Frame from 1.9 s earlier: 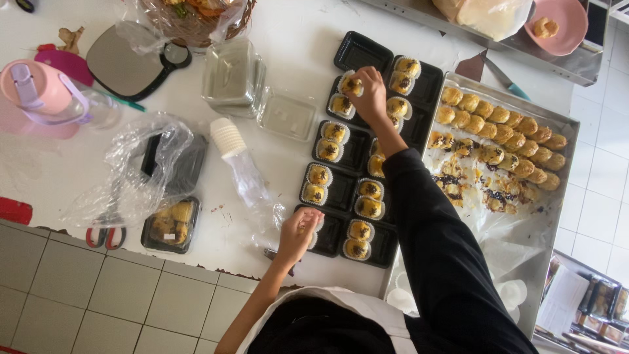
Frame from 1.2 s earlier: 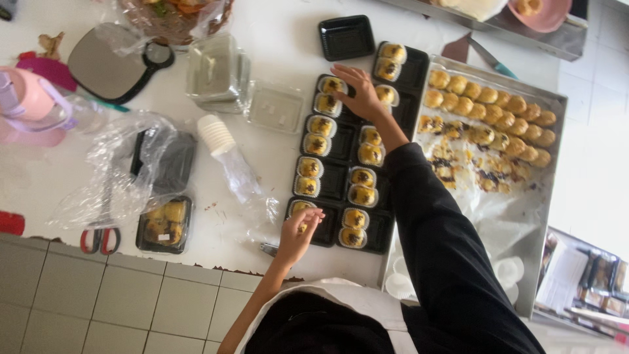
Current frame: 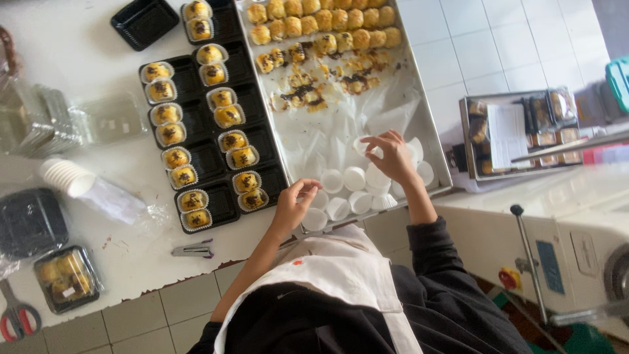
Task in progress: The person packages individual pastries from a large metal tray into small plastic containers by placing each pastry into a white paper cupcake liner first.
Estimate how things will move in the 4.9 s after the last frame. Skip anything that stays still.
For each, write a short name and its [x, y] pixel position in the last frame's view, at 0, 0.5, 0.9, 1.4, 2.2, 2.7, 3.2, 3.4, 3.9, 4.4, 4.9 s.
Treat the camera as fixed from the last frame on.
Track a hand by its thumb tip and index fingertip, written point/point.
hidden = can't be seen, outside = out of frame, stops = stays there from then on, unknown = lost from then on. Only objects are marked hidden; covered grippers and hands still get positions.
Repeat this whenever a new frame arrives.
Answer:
chocolate-topped pastry: [326, 44] [326, 44] [323, 43] [320, 43] [309, 88] [267, 176] [224, 186] [200, 177] [139, 26] [147, 36] [144, 35]
white paper cupcake liner: [367, 148] [282, 178] [275, 190] [274, 186] [272, 171] [272, 177] [221, 188] [198, 178] [135, 28] [146, 39] [143, 36]
left hand: [316, 188]/[320, 184] [285, 178]/[285, 164] [276, 184]/[279, 178] [276, 181]/[279, 176] [258, 169]/[268, 161] [252, 174]/[262, 163] [216, 183]/[227, 172] [189, 181]/[204, 164] [152, 183]/[163, 167] [162, 185]/[168, 172] [164, 190]/[169, 175]
right hand: [366, 155]/[362, 142] [326, 97]/[325, 76] [332, 52]/[323, 33] [318, 55]/[318, 30] [304, 104]/[311, 80] [272, 185]/[263, 164] [220, 196]/[208, 172] [205, 191]/[192, 164] [151, 38]/[137, 16] [159, 49]/[148, 29] [155, 48]/[138, 24]

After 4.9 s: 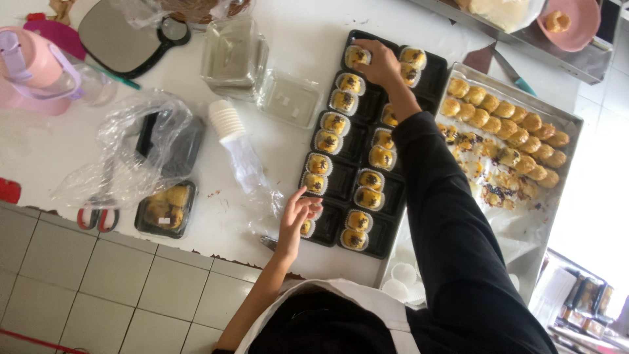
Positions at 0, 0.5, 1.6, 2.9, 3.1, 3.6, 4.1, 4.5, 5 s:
chocolate-topped pastry: [508, 156] [485, 143] [500, 149] [527, 147] [523, 168] [451, 269] [408, 245] [366, 217] [366, 81]
white paper cupcake liner: hidden hidden hidden [414, 277] [414, 277] [430, 272] [408, 251] [367, 224] [366, 84]
left hand: [306, 206]/[307, 188] [331, 221]/[335, 210] [382, 252]/[386, 244] [394, 255]/[396, 247] [410, 258]/[406, 243] [427, 258]/[422, 255] [398, 231]/[393, 228] [353, 201]/[351, 202] [313, 186]/[318, 183]
right hand: [351, 67]/[353, 41] [487, 127]/[495, 111] [494, 158]/[503, 143] [519, 146]/[529, 146] [522, 171]/[523, 166] [446, 278]/[460, 263] [410, 258]/[425, 246] [361, 237]/[375, 218] [360, 83]/[374, 72]

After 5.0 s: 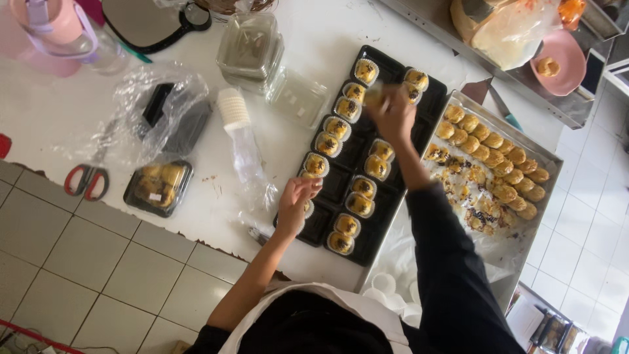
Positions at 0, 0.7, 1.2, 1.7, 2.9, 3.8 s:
chocolate-topped pastry: [375, 97] [374, 56] [377, 49] stops
white paper cupcake liner: [375, 99] [377, 56] [378, 49] stops
white paper cupcake liner: hidden hidden hidden [383, 288] [378, 269] [378, 271]
left hand: [307, 185]/[312, 183] [310, 193]/[313, 180] [313, 194]/[315, 181] [381, 288]/[390, 272] [378, 262]/[378, 253] [382, 263]/[381, 253]
right hand: [369, 98]/[385, 90] [372, 64]/[381, 50] [378, 64]/[396, 37] [452, 283]/[469, 271] [491, 199]/[502, 184] [488, 200]/[501, 184]

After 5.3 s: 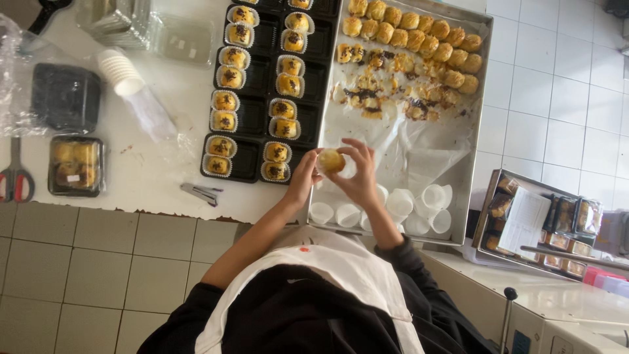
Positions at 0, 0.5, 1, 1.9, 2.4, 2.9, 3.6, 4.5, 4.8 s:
golden pastry: [331, 160] [313, 162] [250, 168] stops
white paper cupcake liner: [328, 162] [313, 165] [249, 169] stops
golden pastry: [453, 79] [453, 79] [453, 79] [453, 79] [453, 79] [453, 84] [455, 88] [339, 150] [318, 167]
white paper cupcake liner: hidden hidden hidden hidden [336, 185] [330, 185] [330, 184] [323, 164] [316, 168]
left hand: [311, 154]/[324, 150] [293, 156]/[311, 152] [210, 163]/[197, 153] [348, 189]/[345, 173] [336, 180]/[338, 173] [333, 177]/[334, 174] [333, 177]/[334, 175] [307, 155]/[319, 154] [299, 157]/[310, 155]
right hand: [329, 172]/[339, 152] [305, 179]/[314, 155] [251, 178]/[247, 155] [391, 191]/[391, 187] [418, 124]/[427, 106] [453, 93]/[452, 77] [453, 90]/[459, 84] [337, 158]/[339, 138] [316, 174]/[315, 155]

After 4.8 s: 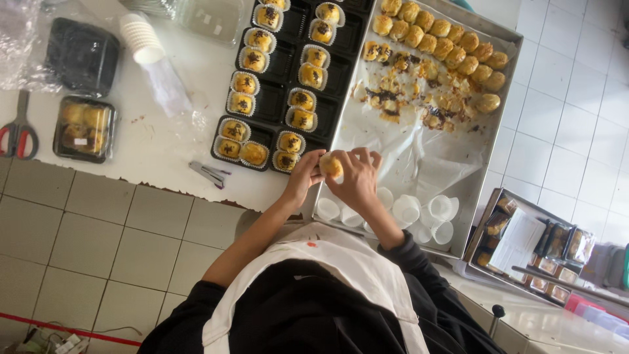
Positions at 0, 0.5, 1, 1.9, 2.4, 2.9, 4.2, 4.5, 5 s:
golden pastry: [332, 166] [317, 158] [313, 161] [267, 137] [282, 130] stops
white paper cupcake liner: [329, 167] [314, 160] [312, 162] [266, 137] [282, 129] stops
golden pastry: [487, 103] [487, 103] [487, 103] [487, 103] [487, 103] [500, 105] [365, 167] [353, 169] [352, 154]
white paper cupcake liner: hidden hidden hidden hidden [410, 195] [399, 185] [360, 165] [352, 170] [354, 156]
black plastic container: [243, 144] [243, 144] [243, 144] [251, 143] [266, 135] stops
left hand: [313, 153]/[324, 152] [309, 162]/[312, 148] [300, 154]/[308, 147] [241, 150]/[224, 137] [358, 171]/[356, 160] [387, 179]/[389, 171] [354, 152]/[354, 160] [344, 153]/[343, 161] [328, 148]/[334, 151]
right hand: [329, 173]/[332, 154] [317, 165]/[325, 148] [303, 165]/[310, 146] [269, 147]/[264, 130] [447, 173]/[465, 159] [491, 125]/[511, 104] [370, 180]/[380, 159] [352, 176]/[362, 154] [348, 162]/[362, 138]

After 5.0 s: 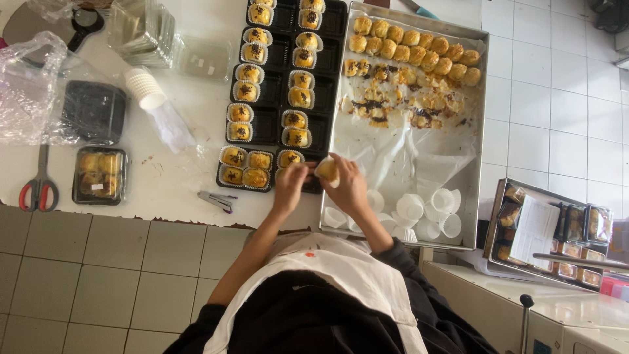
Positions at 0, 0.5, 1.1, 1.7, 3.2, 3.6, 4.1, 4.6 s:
golden pastry: [327, 171] [307, 179] [306, 182] [306, 182] hidden hidden hidden hidden
white paper cupcake liner: [328, 173] [306, 180] [306, 183] [306, 183] hidden hidden hidden hidden
golden pastry: [472, 77] [472, 77] [472, 77] [468, 90] [459, 105] [353, 173] [341, 169] [334, 162]
white paper cupcake liner: hidden hidden [364, 203] [354, 197] [349, 176] [342, 175] [336, 168] [335, 165]
left hand: [302, 169]/[310, 171] [278, 176]/[280, 177] [362, 198]/[357, 181] [351, 192]/[350, 182] [346, 172]/[338, 170] [342, 164]/[334, 167] [328, 160]/[329, 165] [317, 159]/[320, 163]
right hand: [323, 179]/[331, 155] [313, 185]/[305, 166] [391, 164]/[403, 148] [465, 95]/[475, 79] [451, 110]/[470, 101] [349, 179]/[360, 162] [331, 171]/[340, 154] [329, 172]/[335, 157]

